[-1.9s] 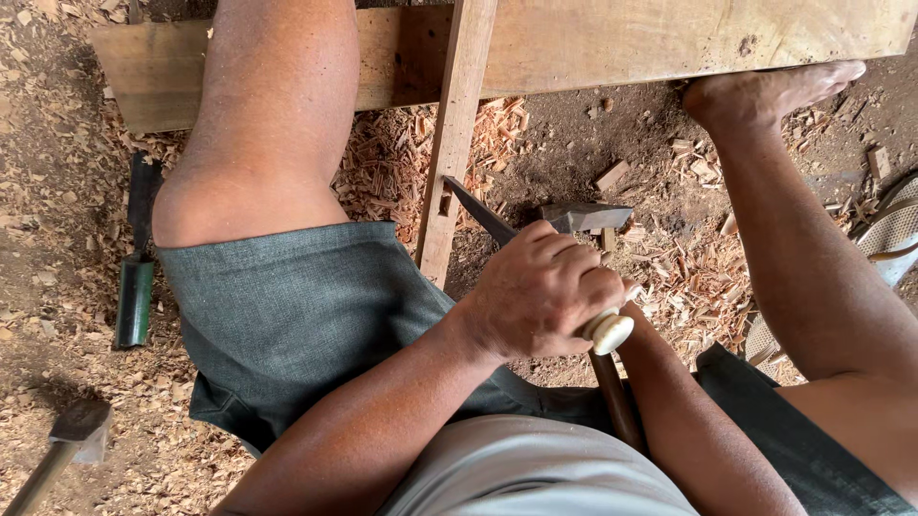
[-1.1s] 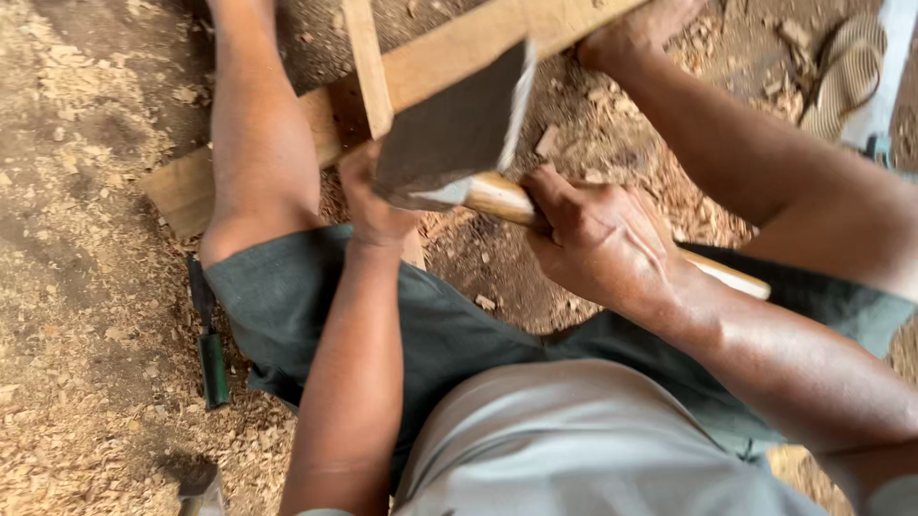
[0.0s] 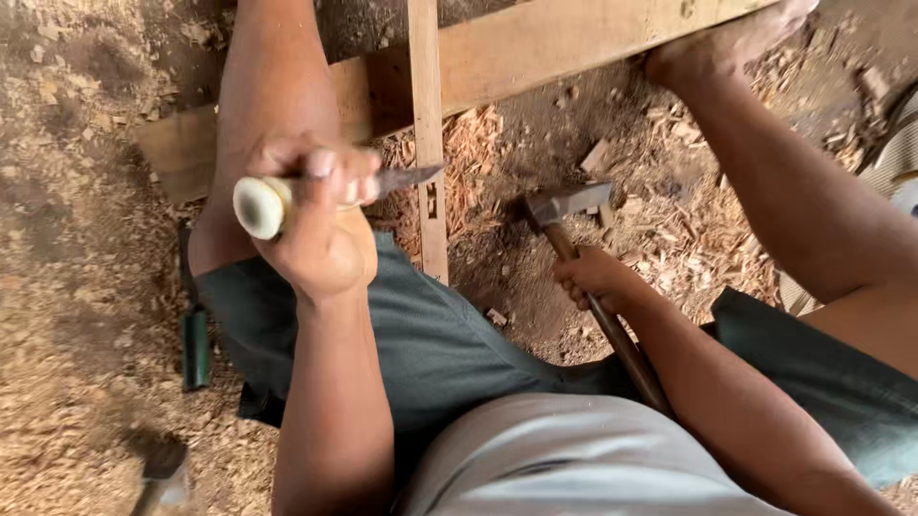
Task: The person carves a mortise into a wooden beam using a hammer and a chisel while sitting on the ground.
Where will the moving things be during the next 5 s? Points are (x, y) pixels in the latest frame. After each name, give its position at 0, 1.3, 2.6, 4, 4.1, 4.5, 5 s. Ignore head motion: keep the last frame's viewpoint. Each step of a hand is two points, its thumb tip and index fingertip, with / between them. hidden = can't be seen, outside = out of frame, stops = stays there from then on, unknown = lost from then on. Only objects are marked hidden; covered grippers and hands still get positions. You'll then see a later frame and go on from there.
narrow chisel with white-capped handle: (337, 192) (371, 202) hidden (277, 201) (276, 182) (288, 175) (311, 182)
axe-head hammer with wooden handle: (588, 284) (591, 202) (550, 204) (610, 273) (592, 279) (596, 280) (589, 278)
left hand: (316, 153)/(311, 165) (394, 161)/(397, 156) (476, 134)/(476, 123) (313, 136)/(332, 154) (303, 127)/(325, 150) (297, 118)/(315, 147) (322, 126)/(332, 159)
right hand: (558, 270)/(562, 268) (559, 247)/(592, 204) (561, 208)/(567, 182) (577, 264)/(580, 267) (565, 271)/(570, 276) (561, 277)/(565, 279) (561, 277)/(563, 279)

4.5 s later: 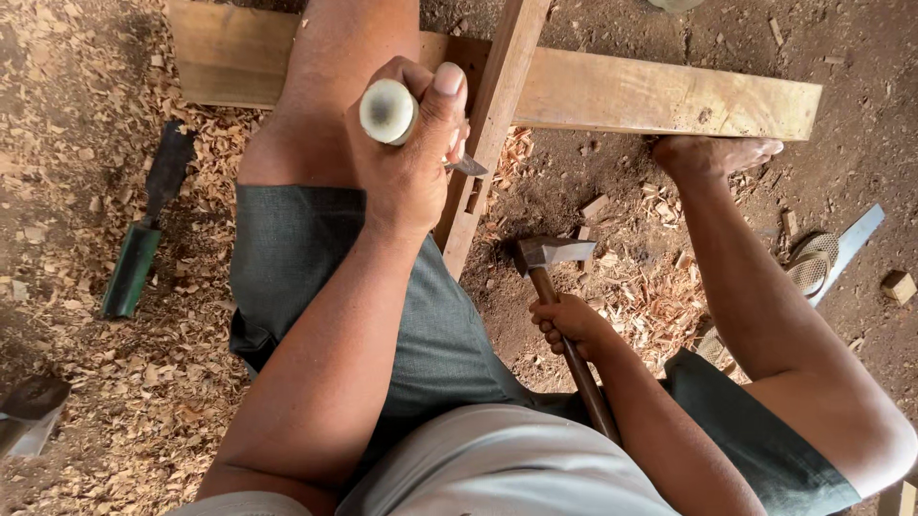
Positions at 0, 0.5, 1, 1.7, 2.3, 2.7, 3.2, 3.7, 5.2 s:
narrow chisel with white-capped handle: (409, 129) (420, 151) (463, 209) (569, 321) (827, 436) (710, 259) (585, 139) outside outside
axe-head hammer with wooden handle: (562, 322) (556, 319) (594, 293) (632, 224) (635, 307) (545, 330) (549, 325) (543, 321) hidden
narrow wooden beam with mortise: (498, 115) (498, 115) (498, 115) (498, 115) (498, 115) (498, 115) (498, 115) (496, 75) (599, 144)
left hand: (450, 79)/(435, 113) (453, 96)/(435, 130) (506, 143)/(478, 161) (525, 148)/(524, 151) (537, 185)/(518, 177) (478, 136)/(459, 134) (429, 76)/(389, 56) (459, 186)/(440, 131) (521, 325)/(521, 315)
right hand: (532, 311)/(533, 314) (532, 311)/(532, 313) (566, 297)/(575, 279) (639, 226)/(645, 223) (611, 312)/(618, 295) (523, 324)/(529, 325) (528, 322)/(530, 322) (520, 313)/(524, 314) (756, 313)/(767, 298)

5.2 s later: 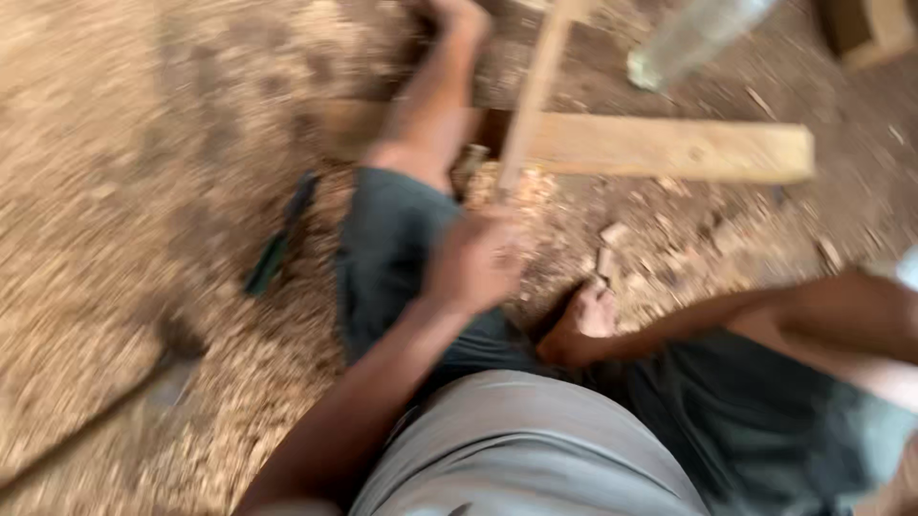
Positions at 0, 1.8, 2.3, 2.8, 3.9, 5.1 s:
axe-head hammer with wooden handle: hidden (686, 81) (756, 96) (863, 134) (743, 118) (708, 113)
wide chisel with green handle: (281, 238) hidden (390, 160) (453, 217) (416, 162) (433, 126)
narrow wooden beam with mortise: (534, 100) (439, 84) stops
right hand: (678, 192)/(685, 182) (764, 15)/(757, 44) (829, 34)/(813, 82) outside/(874, 99) (829, 68)/(797, 104) (730, 49)/(722, 86)

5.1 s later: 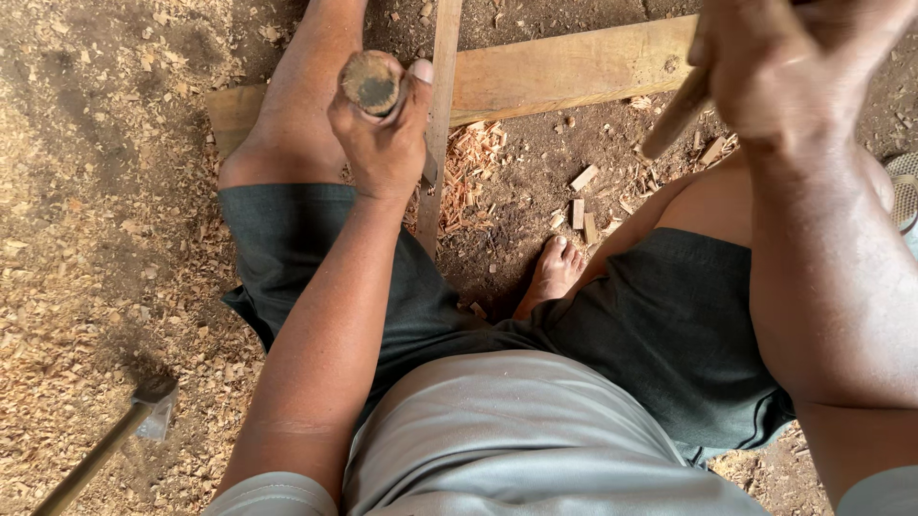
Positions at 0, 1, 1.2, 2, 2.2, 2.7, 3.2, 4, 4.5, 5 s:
axe-head hammer with wooden handle: (717, 72) (583, 87) (686, 27) (694, 56) (666, 27) (575, 109) (676, 27) (695, 10) (684, 9) (545, 72)
wide chisel with green handle: (393, 118) (389, 111) (341, 125) (382, 125) (413, 137) (388, 132) (360, 125) (357, 117) (359, 116) (380, 129)
left hand: (423, 74)/(408, 81) (419, 99)/(406, 96) (368, 83)/(366, 97) (420, 99)/(411, 120) (453, 120)/(440, 129) (460, 125)/(451, 116) (407, 115)/(400, 127) (401, 95)/(395, 127) (406, 94)/(396, 126) (428, 112)/(412, 106)
right hand: outside/(734, 33) (546, 72)/(548, 79) (651, 45)/(648, 36) outside (610, 23)/(619, 31) (532, 99)/(540, 105) (663, 35)/(646, 29) (669, 28)/(647, 22) (660, 18)/(639, 15) (513, 67)/(527, 72)

